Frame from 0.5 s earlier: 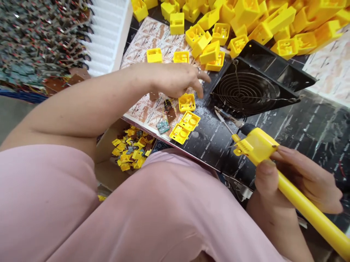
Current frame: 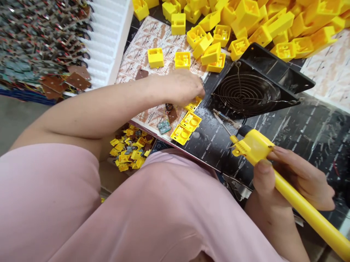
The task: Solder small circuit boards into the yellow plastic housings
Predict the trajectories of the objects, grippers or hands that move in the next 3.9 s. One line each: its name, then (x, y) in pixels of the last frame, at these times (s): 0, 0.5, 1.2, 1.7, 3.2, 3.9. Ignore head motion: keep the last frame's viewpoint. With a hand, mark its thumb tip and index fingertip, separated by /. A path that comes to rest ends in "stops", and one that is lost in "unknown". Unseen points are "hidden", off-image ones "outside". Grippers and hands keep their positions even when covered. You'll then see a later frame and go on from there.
yellow soldering gun: hidden hidden (197, 82) (209, 103) (223, 131) (205, 93)
yellow plastic housing: (193, 104) (195, 101) (191, 95) (194, 112) stops
yellow plastic housing: (191, 122) (191, 122) (191, 122) (189, 131) (186, 127) (186, 127)
small wired circuit board: hidden (177, 93) (165, 108) (165, 108) (149, 106) (172, 102)
left hand: (193, 100)/(197, 103) (175, 90)/(173, 88) (158, 107)/(166, 114) (166, 107)/(169, 103) (150, 110)/(152, 99) (168, 110)/(179, 91)

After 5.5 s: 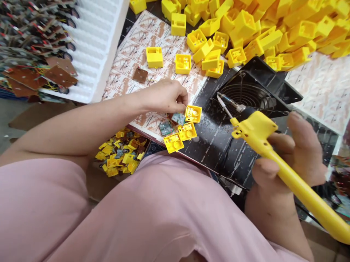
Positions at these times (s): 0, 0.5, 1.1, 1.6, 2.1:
yellow soldering gun: (273, 156) (245, 150) (246, 151) (255, 152) (251, 149)
right hand: (256, 160)/(290, 118) (223, 140)/(238, 130) (222, 146)/(236, 147) (236, 146)/(237, 147) (231, 144)/(242, 131)

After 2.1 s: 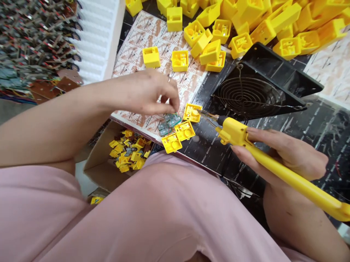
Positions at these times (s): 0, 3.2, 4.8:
yellow soldering gun: (254, 151) hidden (271, 146)
small wired circuit board: hidden (158, 88) (170, 97)
left hand: (174, 107)/(176, 112) (162, 94)/(152, 92) (175, 99)/(178, 100)

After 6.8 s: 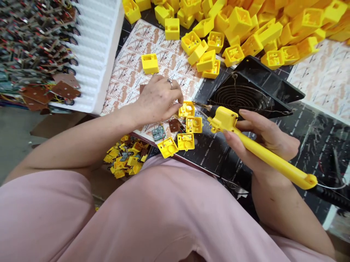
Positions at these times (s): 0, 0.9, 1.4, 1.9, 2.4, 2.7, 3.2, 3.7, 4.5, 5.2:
yellow soldering gun: (242, 138) (233, 141) (236, 142) (240, 142) (244, 143) (210, 112) (209, 97) (210, 99) (190, 89) (193, 89)
yellow plastic housing: (150, 63) (150, 63) (150, 63) (150, 63) (150, 63) (151, 61) (176, 86) (184, 93) stops
left hand: (178, 103)/(177, 104) (180, 105)/(176, 108) (180, 107)/(176, 108) (179, 107)/(176, 107) (168, 83)/(168, 82) (156, 69)/(150, 58) (183, 57)/(174, 77) (176, 85)/(180, 75) (139, 91)/(150, 88) (146, 76)/(144, 77)
right hand: (221, 133)/(238, 109) (210, 140)/(221, 139) (215, 140)/(223, 140) unknown

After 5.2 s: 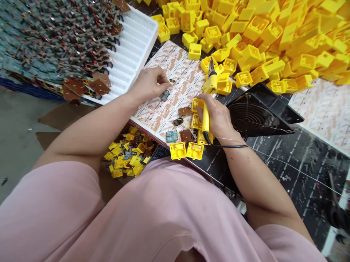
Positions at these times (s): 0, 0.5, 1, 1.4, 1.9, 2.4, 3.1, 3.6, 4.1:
yellow soldering gun: (207, 102) (220, 104) (258, 141) (236, 139) (242, 139) (231, 137) (245, 139) (236, 136) (228, 133)
small wired circuit board: (165, 95) (173, 102) hidden hidden hidden hidden (181, 115) stops
left hand: (168, 85)/(166, 86) (178, 101)/(180, 101) (184, 108)/(186, 108) (185, 106)/(185, 108) (186, 107)/(185, 109) (186, 107)/(184, 108) (182, 99)/(191, 92) (186, 102)/(187, 103) (187, 101)/(187, 104)
right hand: (198, 107)/(195, 99) (199, 110)/(201, 101) (245, 138)/(248, 117) (219, 135)/(226, 134) (222, 136)/(227, 135) (218, 136)/(222, 136) (225, 133)/(240, 117) (220, 130)/(230, 121) (211, 131)/(220, 130)

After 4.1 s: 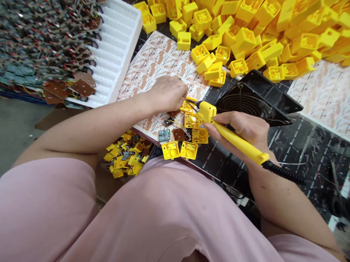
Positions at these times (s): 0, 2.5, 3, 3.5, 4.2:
yellow plastic housing: hidden (197, 101) (201, 123) (202, 130) (203, 138)
yellow plastic housing: hidden hidden hidden (179, 121) (190, 136)
left hand: (178, 97)/(179, 99) (199, 108)/(196, 94) (203, 129)/(197, 113) (179, 130)/(180, 113) (187, 142)/(192, 121)

